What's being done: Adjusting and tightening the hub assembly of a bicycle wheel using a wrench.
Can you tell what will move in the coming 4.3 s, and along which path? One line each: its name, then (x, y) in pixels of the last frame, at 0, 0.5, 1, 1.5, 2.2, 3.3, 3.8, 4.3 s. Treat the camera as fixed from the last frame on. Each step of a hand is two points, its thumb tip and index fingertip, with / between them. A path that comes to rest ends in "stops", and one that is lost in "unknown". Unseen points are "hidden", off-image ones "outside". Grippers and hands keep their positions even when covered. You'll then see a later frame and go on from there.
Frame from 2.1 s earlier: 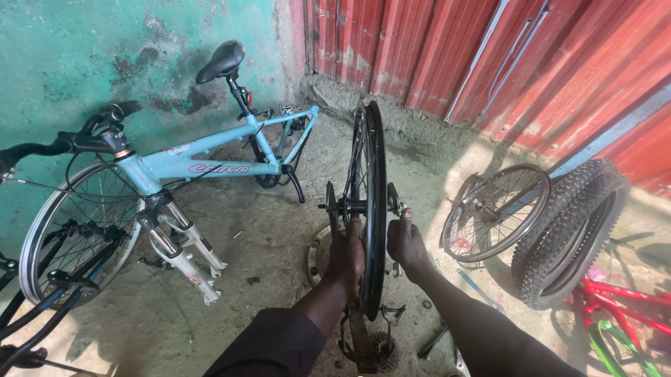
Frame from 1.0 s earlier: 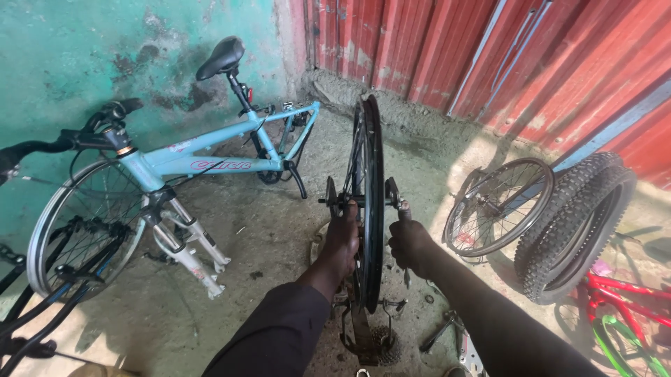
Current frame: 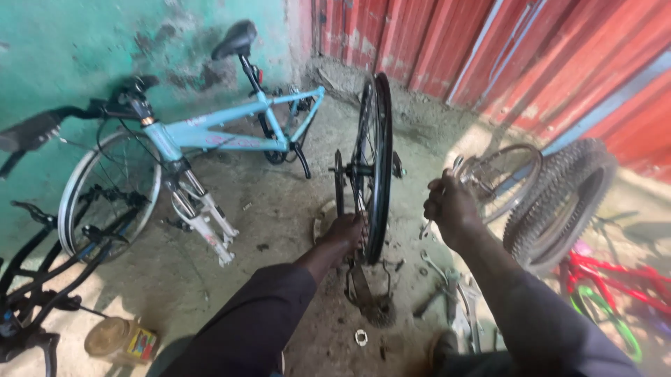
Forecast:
black bicycle wheel without tire: (374, 170) (372, 184) (376, 177) (370, 171) (379, 164) (370, 180) stops
silver combination wrench: (441, 199) (454, 272) (398, 226) (403, 213) (397, 219) (410, 215) (405, 206) (398, 195)
left hand: (364, 215)/(366, 228) (263, 168)/(270, 170) (338, 216)/(350, 239) (337, 215)/(348, 207) (351, 218)/(372, 194) (361, 173)/(336, 165) (363, 168)/(338, 165) (356, 168)/(330, 167)
right hand: (450, 172)/(430, 185) (454, 244)/(437, 251) (361, 222)/(405, 201) (411, 210)/(401, 203) (402, 219)/(402, 221) (406, 201)/(405, 188) (399, 211)/(395, 217) (393, 200)/(395, 199)

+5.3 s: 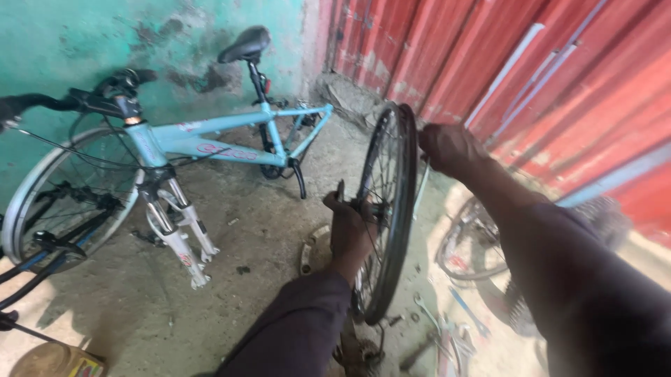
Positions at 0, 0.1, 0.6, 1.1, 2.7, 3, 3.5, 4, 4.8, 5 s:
black bicycle wheel without tire: (385, 213) (387, 214) (384, 212) (362, 214) (355, 207) (360, 210) (380, 212) (367, 211) (356, 209) (360, 213)
silver combination wrench: (424, 183) (426, 188) (415, 250) (399, 242) (432, 230) (432, 226) (446, 227) (435, 225) (479, 229) (516, 243)
left hand: (369, 201)/(339, 194) (371, 202)/(341, 194) (370, 202)/(339, 195) (355, 198)/(333, 197) (326, 200)/(355, 195) (340, 196)/(361, 202) (366, 200)/(384, 212) (365, 200)/(377, 205) (356, 189)/(360, 208) (346, 191)/(356, 203)
right hand: (428, 143)/(422, 140) (431, 152)/(442, 153) (413, 288)/(420, 278) (398, 239)/(398, 229) (431, 211)/(415, 213) (419, 208)/(415, 216) (439, 210)/(424, 216) (425, 219)/(414, 216) (497, 190)/(466, 196) (508, 216)/(501, 211)

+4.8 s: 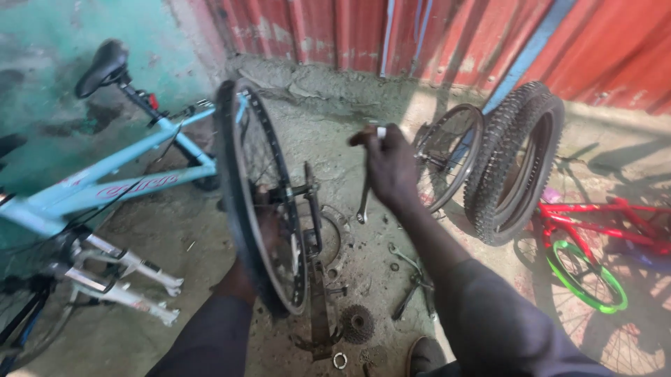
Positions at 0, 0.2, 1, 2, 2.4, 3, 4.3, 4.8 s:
black bicycle wheel without tire: (262, 198) (268, 201) (282, 197) (281, 199) (274, 198) (270, 195) (286, 199) (281, 195)
silver combination wrench: (369, 178) (405, 180) (328, 193) (356, 207) (401, 183) (344, 173) (350, 208) (352, 204)
left hand: (249, 180)/(270, 195) (237, 186)/(263, 191) (265, 190)/(242, 194) (224, 191)/(241, 188) (219, 192)/(249, 190) (235, 194)/(261, 191) (265, 189)/(242, 194) (238, 195)/(246, 191)
right hand: (367, 132)/(348, 148) (387, 156)/(383, 152) (334, 210)/(324, 225) (339, 209)/(328, 224) (382, 181)/(371, 171) (330, 163)/(331, 174) (322, 186)/(324, 193) (327, 171)/(327, 191)

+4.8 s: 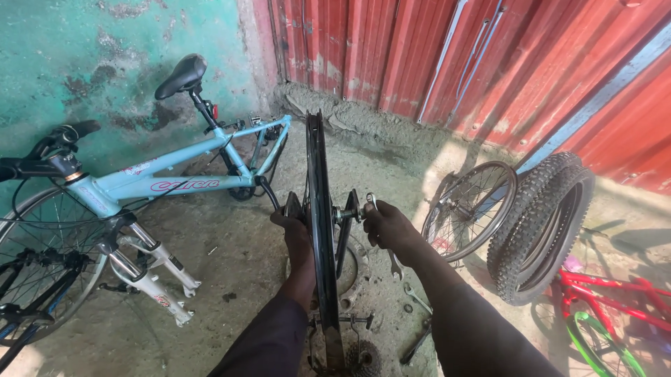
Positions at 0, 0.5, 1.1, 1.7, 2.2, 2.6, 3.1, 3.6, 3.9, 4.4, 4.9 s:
black bicycle wheel without tire: (321, 218) (323, 220) (322, 219) (322, 220) (327, 222) (333, 224) (320, 227) (309, 231) (305, 235) (308, 234) (318, 220)
silver combination wrench: (386, 237) (373, 231) (371, 246) (374, 256) (382, 247) (403, 268) (380, 287) (374, 282) (366, 285) (354, 300) (474, 247)
left hand: (285, 211)/(290, 208) (281, 213)/(289, 208) (279, 213)/(289, 208) (289, 211)/(287, 208) (316, 212)/(282, 211) (318, 257)/(316, 263) (297, 271)/(324, 284) (280, 284)/(291, 265) (295, 319)/(293, 267) (299, 317)/(303, 268) (288, 271)/(300, 280)
right hand: (369, 203)/(364, 221) (378, 211)/(358, 240) (372, 210)/(359, 246) (375, 205)/(361, 234) (377, 202)/(366, 233) (390, 224)/(381, 243) (367, 255)/(357, 274) (352, 267)/(362, 287) (345, 272)/(350, 291) (309, 314)/(340, 281) (460, 241)/(454, 240)

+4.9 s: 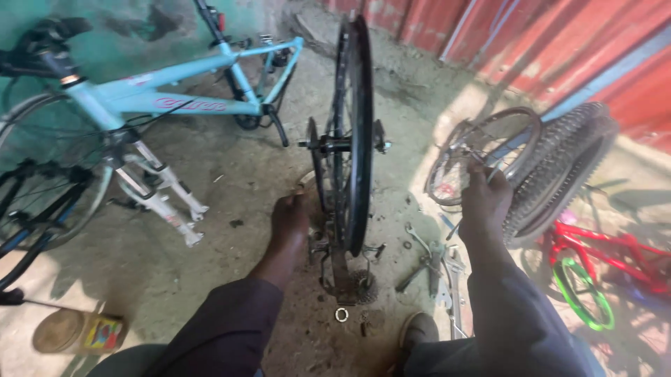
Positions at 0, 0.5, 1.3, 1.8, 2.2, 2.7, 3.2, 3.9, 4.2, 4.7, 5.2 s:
black bicycle wheel without tire: (352, 139) (352, 139) (352, 139) (354, 120) (344, 125) (342, 127) (364, 119) (349, 124) (362, 133) stops
silver combination wrench: (491, 178) (454, 209) (381, 220) hidden hidden hidden hidden hidden (388, 273) hidden hidden
small dusty spoked wheel: (484, 157) (484, 157) (484, 157) (484, 157) (484, 157) (455, 158) (489, 145) stops
left hand: (298, 198)/(309, 207) (281, 257)/(277, 268) (285, 154)/(279, 125) (307, 128)/(313, 120) (305, 142)/(309, 130) (298, 142)/(307, 131) (320, 128)/(325, 130) (326, 130)/(331, 132) (321, 128)/(325, 127) (290, 127)/(282, 124) (255, 298)/(259, 286)
right hand: (477, 173)/(470, 172) (450, 203)/(448, 209) (377, 219)/(377, 226) (423, 207)/(421, 213) (442, 215)/(443, 219) (421, 190)/(418, 194) (443, 220)/(443, 222) (424, 250)/(421, 247) (397, 267)/(390, 261) (363, 281)/(356, 288) (332, 324)/(335, 325)

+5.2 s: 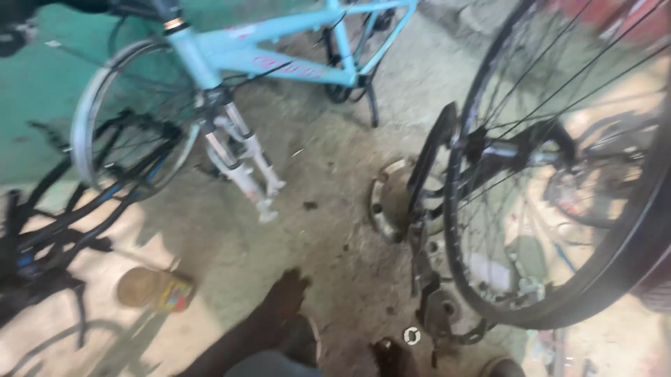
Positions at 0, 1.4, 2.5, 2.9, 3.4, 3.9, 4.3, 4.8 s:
silver combination wrench: hidden (642, 216) (657, 222) (662, 222) (659, 222) (661, 224) (670, 227) (670, 236)
small metal axle nut: hidden (401, 146) (411, 147) (426, 149) (426, 151) (429, 153) (434, 153) (435, 150)
left hand: (304, 288)/(310, 276) (398, 142)/(399, 138) (408, 139)/(409, 138) (417, 132)/(420, 125) (409, 102)/(433, 125) (417, 160)/(439, 123) (420, 156)/(437, 135) (421, 172)/(430, 139)
right hand: (379, 342)/(382, 342) (634, 164)/(601, 172) (650, 161)/(604, 183) (655, 161)/(607, 181) (651, 164)/(607, 185) (657, 163)/(612, 186) (661, 166)/(614, 187) (668, 177)/(613, 188)

